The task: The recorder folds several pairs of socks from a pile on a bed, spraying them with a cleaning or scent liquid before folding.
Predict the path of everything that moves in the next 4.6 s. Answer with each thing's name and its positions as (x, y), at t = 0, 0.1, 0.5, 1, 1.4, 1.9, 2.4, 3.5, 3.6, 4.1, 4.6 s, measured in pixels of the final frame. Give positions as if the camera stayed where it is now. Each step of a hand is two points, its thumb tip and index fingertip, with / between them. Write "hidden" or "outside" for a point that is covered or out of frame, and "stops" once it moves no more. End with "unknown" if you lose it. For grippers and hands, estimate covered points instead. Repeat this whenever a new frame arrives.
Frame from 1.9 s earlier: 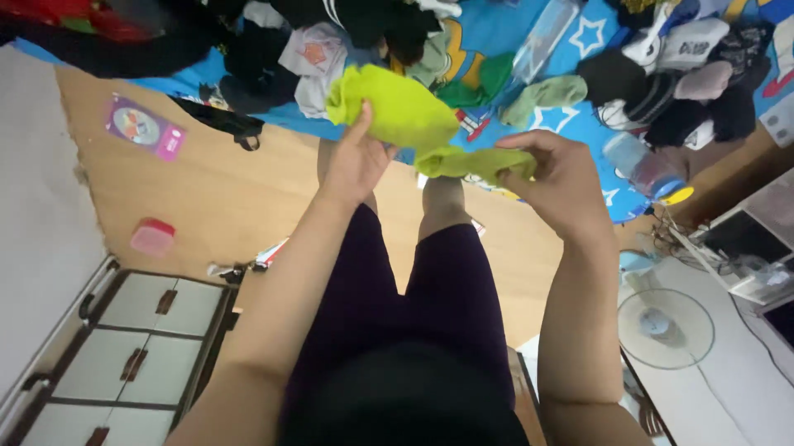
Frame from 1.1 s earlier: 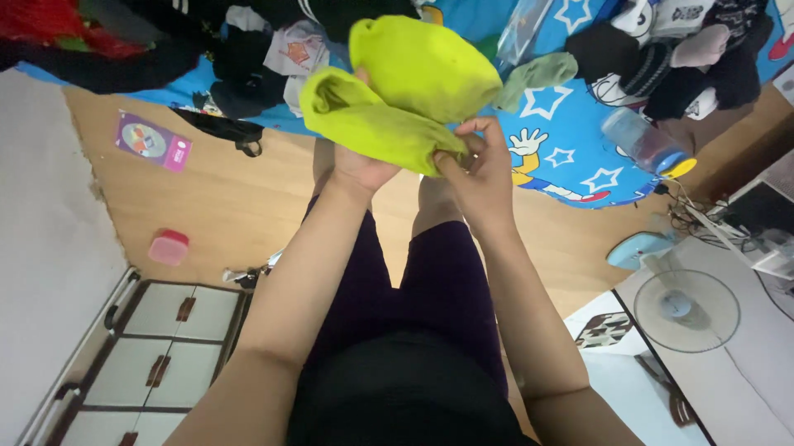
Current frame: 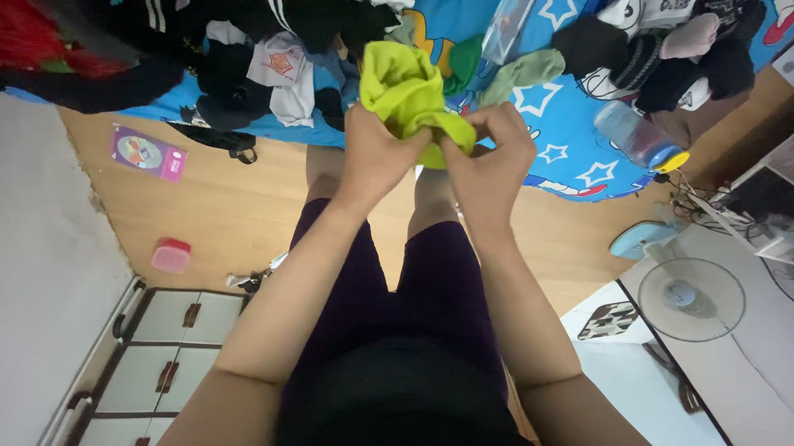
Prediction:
lime green sock: (397, 81) (401, 82) (405, 72) (405, 99) (441, 138) (423, 129) (454, 178) outside (408, 418) (436, 411) hidden
lime green sock: (440, 130) (432, 132) (438, 135) (507, 148) (498, 176) (450, 191) (547, 196) hidden hidden (719, 424) outside
left hand: (427, 126)/(425, 98) (415, 124)/(414, 95) (425, 127)/(427, 99) (409, 123)/(414, 91) (433, 149)/(447, 117) (407, 131)/(416, 107) (429, 173)/(431, 159) unknown
right hand: (445, 134)/(459, 130) (442, 143)/(451, 139) (443, 146)/(464, 112) (557, 100)/(543, 97) (541, 110)/(492, 131) (432, 155)/(443, 155) (589, 132)/(616, 145) unknown

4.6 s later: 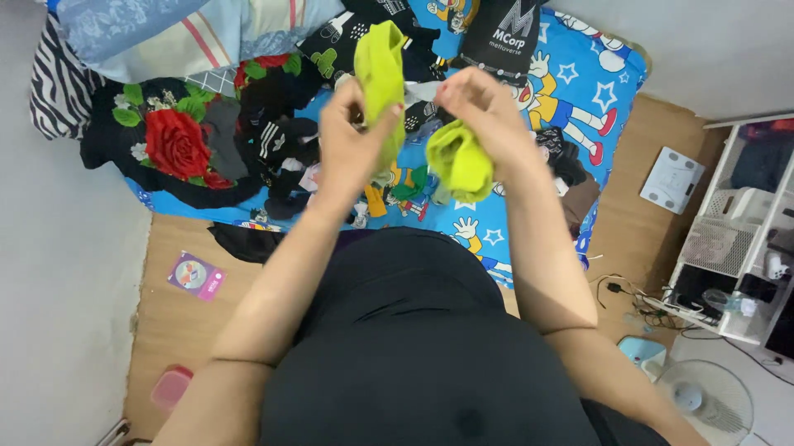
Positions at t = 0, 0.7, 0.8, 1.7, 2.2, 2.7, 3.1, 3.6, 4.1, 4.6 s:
lime green sock: (382, 89) (367, 91) (353, 83) (405, 70) (324, 119) (331, 127) (342, 117) (393, 123) (414, 115) (415, 114)
lime green sock: (460, 161) (458, 126) (454, 113) (332, 109) (288, 161) (302, 154) (315, 141) (361, 144) (377, 133) (378, 127)
clear spray bottle with black nozzle: (433, 158) (433, 158) (433, 158) (433, 158) (433, 158) (422, 156) (432, 177) (421, 171) (409, 176) (420, 201)
left hand: (401, 113)/(375, 114) (362, 77)/(362, 52) (353, 83)/(346, 51) (315, 91)/(365, 69) (260, 133)/(300, 119) (274, 132)/(305, 122) (298, 125)/(324, 121) (338, 110)/(376, 112) (359, 97)/(397, 102) (356, 96)/(384, 92)
right hand: (439, 98)/(438, 93) (464, 79)/(457, 34) (481, 102)/(480, 35) (341, 158)/(330, 122) (419, 138)/(416, 134) (419, 145)/(440, 133) (433, 153)/(452, 141) (404, 151)/(415, 140) (395, 159)/(403, 146) (408, 179)/(414, 164)

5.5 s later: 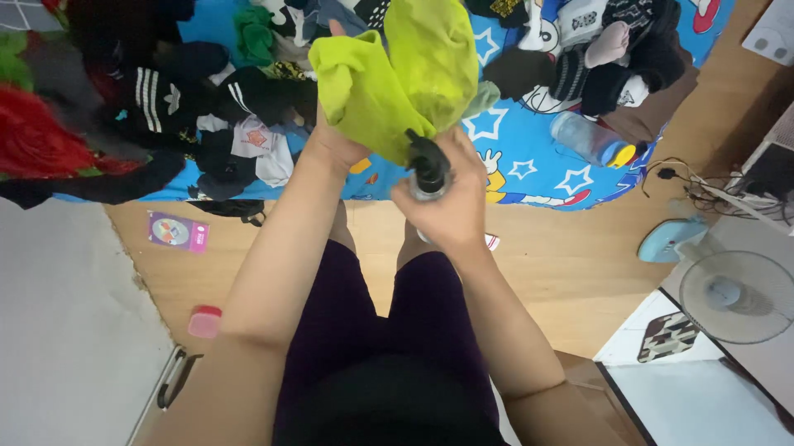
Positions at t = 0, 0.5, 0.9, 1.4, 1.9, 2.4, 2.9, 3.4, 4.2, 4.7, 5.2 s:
lime green sock: (433, 59) (422, 64) (374, 57) (410, 83) (375, 95) (421, 130) (370, 307) outside outside outside outside
lime green sock: (363, 99) (357, 105) (319, 100) (339, 122) (331, 102) (397, 143) (327, 315) outside outside outside outside
clear spray bottle with black nozzle: (429, 180) (471, 176) (432, 130) (426, 136) (421, 141) stops
left hand: (323, 38)/(391, 35) (312, 44)/(382, 34) (273, 56)/(332, 42) (312, 66)/(379, 67) (293, 55)/(374, 19) (380, 132)/(389, 91) (205, 300)/(251, 208) (92, 445)/(145, 307) outside/(58, 353) outside/(193, 310) outside
right hand: (404, 182)/(416, 152) (447, 174)/(460, 145) (415, 137)/(446, 103) (418, 90)/(409, 77) (351, 151)/(362, 107) (454, 122)/(427, 142) (389, 363)/(402, 296) outside outside outside outside

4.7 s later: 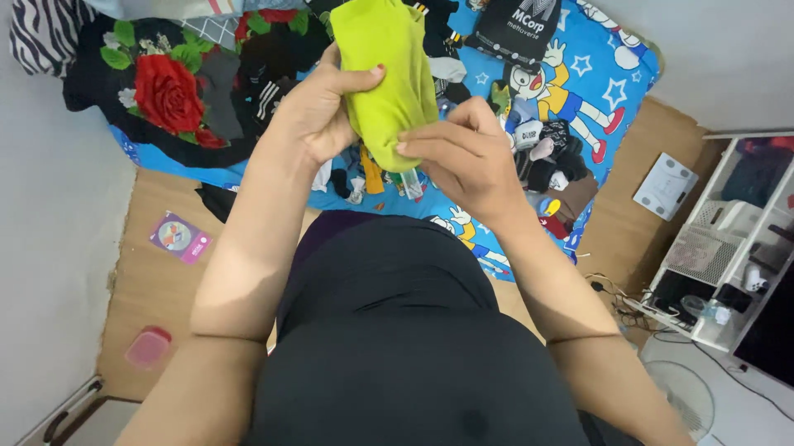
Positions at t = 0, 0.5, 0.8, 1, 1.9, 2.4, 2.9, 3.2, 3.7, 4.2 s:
lime green sock: (395, 79) (431, 74) (427, 71) (441, 68) (444, 111) (442, 98) (453, 104) (461, 121) (520, 106) (570, 132)
lime green sock: (381, 82) (423, 76) (420, 74) (433, 71) (437, 110) (435, 97) (449, 103) (456, 120) (520, 106) (570, 132)
left hand: (376, 69)/(366, 31) (423, 132)/(387, 1) (399, 121)/(384, 3) (394, 121)/(419, 27) (429, 127)/(443, 38) (438, 90)/outside (401, 59)/(439, 55) (434, 95)/(456, 96) (494, 123)/(486, 114) (575, 141)/(571, 109)
right hand: (415, 160)/(403, 142) (435, 105)/(451, 104) (419, 150)/(429, 97) (423, 134)/(428, 96) (438, 127)/(485, 93) (432, 130)/(474, 120) (434, 146)/(466, 111) (457, 152)/(484, 130) (517, 120)/(545, 138) (566, 160)/(588, 139)

